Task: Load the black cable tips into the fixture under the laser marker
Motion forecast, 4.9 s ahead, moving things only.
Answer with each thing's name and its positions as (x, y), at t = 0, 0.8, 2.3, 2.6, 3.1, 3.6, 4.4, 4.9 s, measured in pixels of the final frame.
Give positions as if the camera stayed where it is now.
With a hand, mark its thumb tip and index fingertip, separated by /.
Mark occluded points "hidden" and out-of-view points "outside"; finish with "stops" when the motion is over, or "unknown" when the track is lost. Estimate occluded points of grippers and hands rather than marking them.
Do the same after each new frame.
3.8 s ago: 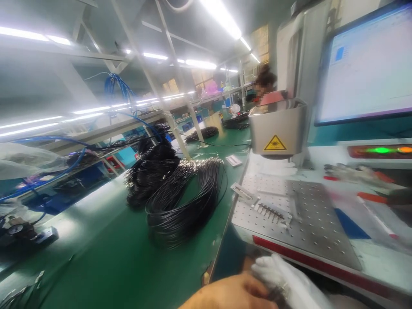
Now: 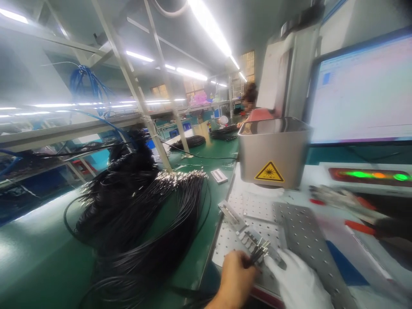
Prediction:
bunch of black cables with metal tips: (256, 255) (255, 255) (252, 252) (252, 251) (249, 250) (249, 248) stops
left hand: (253, 273)/(250, 272) (253, 265)/(251, 271) (249, 260)/(248, 264) (250, 263)/(248, 265) (245, 253)/(245, 258) (244, 257)/(242, 255) (245, 254)/(240, 255) (245, 256)/(242, 259)
right hand: (288, 276)/(267, 258) (288, 272)/(268, 257) (290, 272)/(267, 256) (288, 267)/(265, 254) (284, 268)/(261, 254) (282, 266)/(261, 254) (280, 263)/(262, 254) (278, 262)/(261, 254)

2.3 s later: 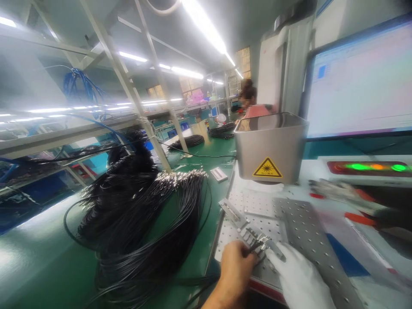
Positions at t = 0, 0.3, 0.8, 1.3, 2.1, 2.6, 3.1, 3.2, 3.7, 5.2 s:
bunch of black cables with metal tips: (254, 248) (254, 247) (251, 247) (250, 244) stops
left hand: (251, 256)/(250, 260) (252, 259)/(250, 261) (247, 249)/(247, 254) (246, 253)/(243, 252) (247, 250)/(241, 252) (247, 252)/(243, 256) (247, 256)/(242, 256) (247, 256)/(241, 255) (249, 256)/(243, 257) (246, 251)/(245, 257)
right hand: (292, 266)/(269, 251) (290, 261)/(266, 249) (286, 262)/(262, 250) (283, 261)/(263, 249) (281, 258)/(263, 250) (280, 257)/(262, 249) (279, 254)/(257, 244) (277, 252)/(257, 245) (276, 252)/(257, 245) (276, 253)/(258, 240)

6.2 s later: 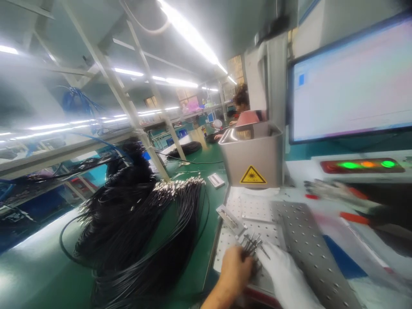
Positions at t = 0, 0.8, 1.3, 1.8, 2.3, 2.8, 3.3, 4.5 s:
bunch of black cables with metal tips: (248, 248) (248, 244) (248, 245) (245, 246) (246, 253) stops
left hand: (247, 258)/(248, 263) (242, 249)/(243, 255) (241, 252)/(244, 257) (244, 254)/(243, 260) (239, 246)/(239, 252) (237, 251)/(240, 255) (238, 252)/(240, 256) (235, 246)/(241, 250)
right hand: (270, 255)/(255, 246) (268, 251)/(257, 246) (275, 257)/(254, 249) (269, 254)/(251, 246) (268, 254)/(251, 246) (268, 257)/(253, 248) (269, 249)/(250, 244) (259, 244)/(248, 243)

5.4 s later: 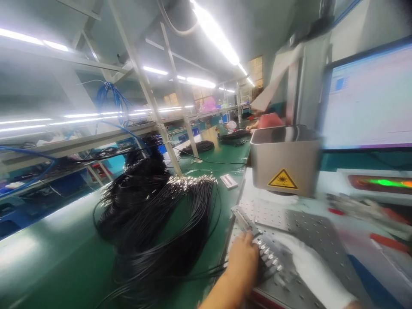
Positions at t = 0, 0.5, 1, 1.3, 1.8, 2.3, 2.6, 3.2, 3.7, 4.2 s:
left hand: (255, 254)/(257, 251) (278, 283)/(279, 266) (273, 272)/(278, 266) (252, 258)/(257, 263) (260, 261)/(260, 262) (260, 263)/(260, 260) (255, 261)/(259, 263) (247, 251)/(251, 254) (253, 265)/(255, 271) (269, 283)/(267, 279)
right hand: (296, 256)/(271, 238) (312, 271)/(288, 257) (273, 237)/(273, 243) (268, 237)/(270, 244) (269, 235)/(269, 243) (271, 236)/(270, 243) (271, 236)/(271, 242) (267, 235)/(268, 241) (277, 232)/(272, 240) (262, 237)/(272, 240)

